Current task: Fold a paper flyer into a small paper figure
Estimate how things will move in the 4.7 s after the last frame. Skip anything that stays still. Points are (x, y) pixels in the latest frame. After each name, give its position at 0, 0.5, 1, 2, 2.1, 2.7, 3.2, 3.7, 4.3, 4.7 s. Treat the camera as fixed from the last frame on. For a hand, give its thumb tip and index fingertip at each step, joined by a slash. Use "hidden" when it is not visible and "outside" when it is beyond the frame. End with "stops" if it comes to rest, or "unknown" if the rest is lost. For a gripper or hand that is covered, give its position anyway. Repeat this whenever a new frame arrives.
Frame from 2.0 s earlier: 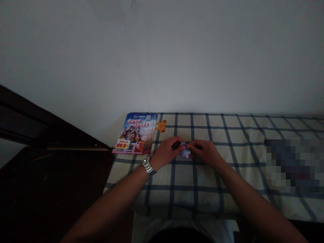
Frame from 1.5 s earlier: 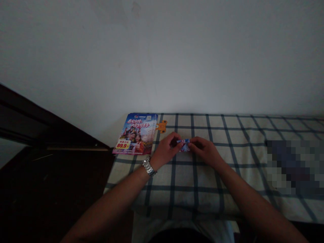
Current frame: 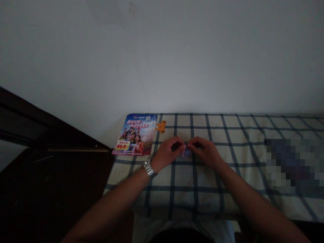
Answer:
folded colorful paper flyer: (185, 150) (183, 148) (185, 147) (184, 146) (184, 146) (184, 141) (185, 140) (184, 141) stops
left hand: (186, 147)/(185, 147) (183, 144)/(182, 145) (184, 146)/(183, 144) (182, 144)/(181, 144) (182, 143)/(181, 143) (175, 136)/(174, 137) (175, 137)/(178, 133) (183, 147)/(181, 140) stops
right hand: (188, 146)/(189, 147) (187, 146)/(186, 146) (188, 146)/(188, 146) (189, 144)/(189, 146) (189, 144)/(190, 145) (193, 138)/(193, 137) (196, 136)/(197, 137) (194, 138)/(195, 139) (189, 147)/(188, 142) (190, 146)/(191, 145)

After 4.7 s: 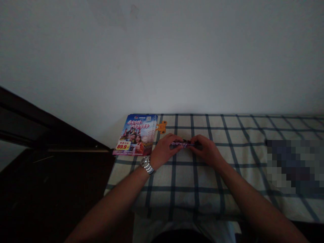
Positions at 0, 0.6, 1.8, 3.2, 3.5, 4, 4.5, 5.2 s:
left hand: (183, 147)/(183, 142) (182, 146)/(182, 142) (185, 146)/(183, 145) (181, 139)/(183, 146) (187, 149)/(185, 144) (185, 147)/(184, 146) (185, 147)/(184, 146) (183, 143)/(183, 143)

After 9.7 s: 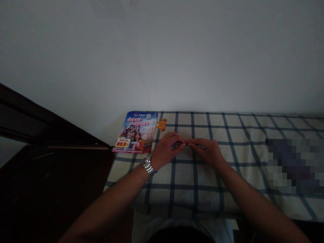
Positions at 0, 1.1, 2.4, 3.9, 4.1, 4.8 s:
left hand: (185, 144)/(184, 145) (183, 143)/(182, 144) (182, 142)/(181, 140) (184, 144)/(184, 143) (183, 141)/(182, 139) (186, 144)/(186, 140)
right hand: (190, 146)/(186, 144) (189, 146)/(186, 142) (192, 142)/(193, 140) (196, 137)/(196, 144) (193, 140)/(193, 141) (188, 144)/(188, 140)

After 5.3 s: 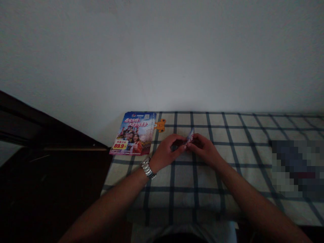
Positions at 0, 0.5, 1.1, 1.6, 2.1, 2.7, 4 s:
left hand: (187, 146)/(186, 142) (187, 146)/(187, 142) (184, 144)/(186, 142) (183, 145)/(183, 143) (182, 145)/(183, 144) stops

